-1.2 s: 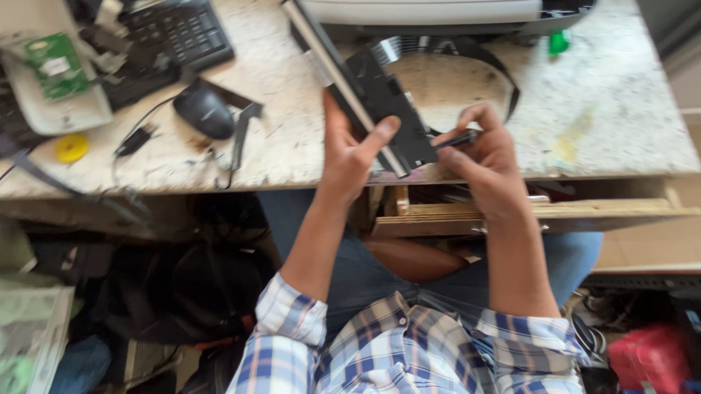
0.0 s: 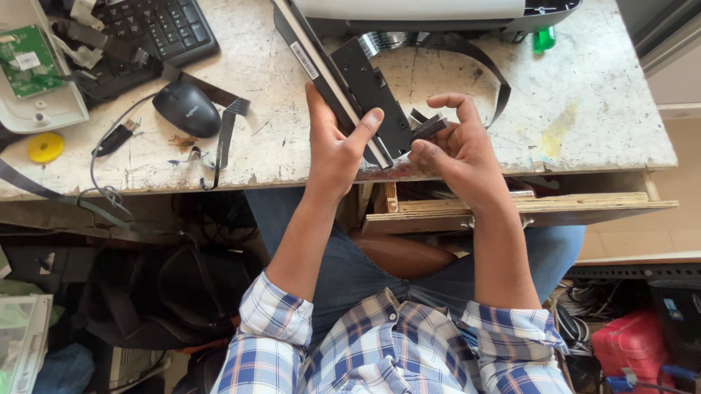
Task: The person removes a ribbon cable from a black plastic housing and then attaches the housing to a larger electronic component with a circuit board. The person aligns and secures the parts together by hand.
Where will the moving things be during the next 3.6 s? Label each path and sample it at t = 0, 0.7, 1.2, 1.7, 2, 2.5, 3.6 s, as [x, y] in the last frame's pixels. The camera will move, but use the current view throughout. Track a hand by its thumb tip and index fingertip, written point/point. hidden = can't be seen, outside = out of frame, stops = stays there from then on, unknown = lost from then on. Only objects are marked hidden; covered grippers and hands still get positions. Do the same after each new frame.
left hand: [378, 110]/[341, 69] [402, 126]/[365, 74] [429, 171]/[425, 182] [414, 185]/[417, 187] [412, 182]/[414, 183] [409, 159]/[419, 180] [409, 143]/[423, 136]
right hand: [416, 144]/[430, 103] [438, 131]/[458, 89] [565, 110]/[522, 80] [549, 110]/[512, 84] [540, 109]/[505, 86] [525, 112]/[493, 103] [488, 148]/[486, 106]

